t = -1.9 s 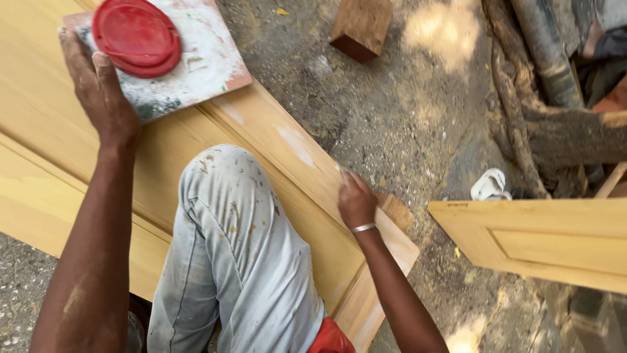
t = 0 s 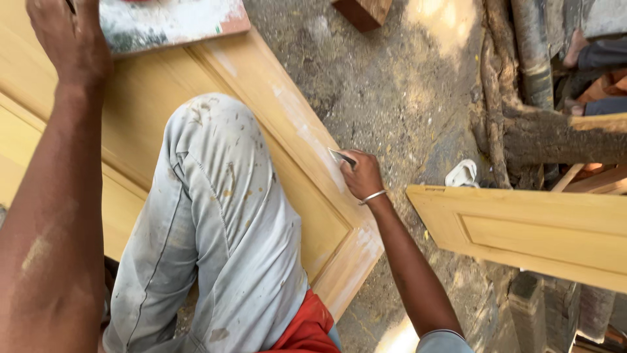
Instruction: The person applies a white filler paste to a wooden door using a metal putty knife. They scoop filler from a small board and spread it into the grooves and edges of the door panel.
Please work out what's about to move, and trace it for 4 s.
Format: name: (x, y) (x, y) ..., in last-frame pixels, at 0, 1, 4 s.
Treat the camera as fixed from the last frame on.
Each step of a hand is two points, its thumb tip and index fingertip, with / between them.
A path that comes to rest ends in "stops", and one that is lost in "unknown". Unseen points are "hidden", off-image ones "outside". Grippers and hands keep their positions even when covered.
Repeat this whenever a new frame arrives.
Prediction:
metal putty knife: (341, 158) (310, 124) (356, 186)
right hand: (344, 163)/(338, 153) (316, 129)/(308, 122) (359, 181)/(359, 182)

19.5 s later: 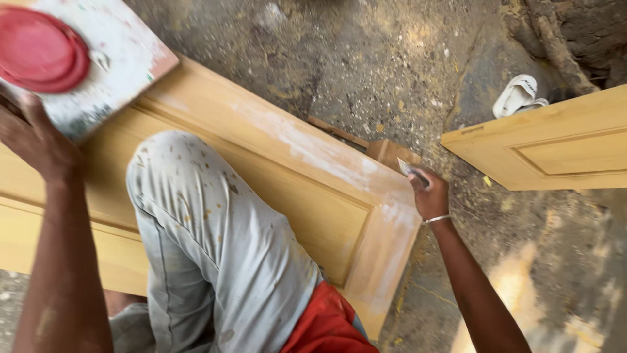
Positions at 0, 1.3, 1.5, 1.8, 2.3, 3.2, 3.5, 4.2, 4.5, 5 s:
metal putty knife: (410, 172) (290, 160) (288, 161) (288, 156) (287, 164) (243, 151) (238, 129) outside (115, 9) (157, 18)
square filler-stained board: hidden (1, 19) outside outside outside outside outside hidden hidden hidden
round red plastic lid: (39, 49) outside outside outside outside outside outside hidden hidden hidden
right hand: (410, 176)/(409, 170) (280, 154)/(278, 149) (280, 152)/(279, 148) (279, 145)/(279, 144) (290, 158)/(290, 154) (239, 165)/(241, 161) (241, 143)/(239, 133) (130, 7)/(126, 4) (128, 14)/outside (165, 1)/(166, 7)

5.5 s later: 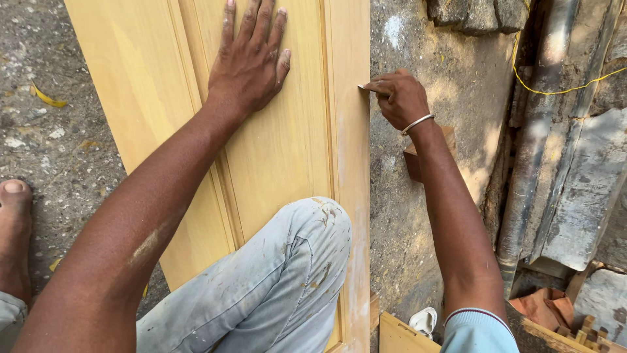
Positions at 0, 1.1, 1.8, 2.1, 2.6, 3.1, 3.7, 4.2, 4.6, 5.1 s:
metal putty knife: (366, 88) (378, 110) (370, 112) (372, 102) (382, 65) (372, 145) (375, 106) (394, 119) (369, 114) (398, 127)
left hand: (287, 52)/(281, 10) (287, 54)/(282, 13) (286, 56)/(281, 14) (288, 54)/(280, 18) (288, 54)/(282, 13) (286, 57)/(276, 26) (286, 55)/(278, 19) stops
right hand: (382, 91)/(367, 89) (387, 100)/(383, 98) (382, 96)/(380, 100) (381, 80)/(379, 84) (394, 67)/(382, 67) (397, 146)/(374, 146) (383, 111)/(375, 105) (405, 127)/(390, 122) (381, 116)/(367, 116) (392, 134)/(386, 139)

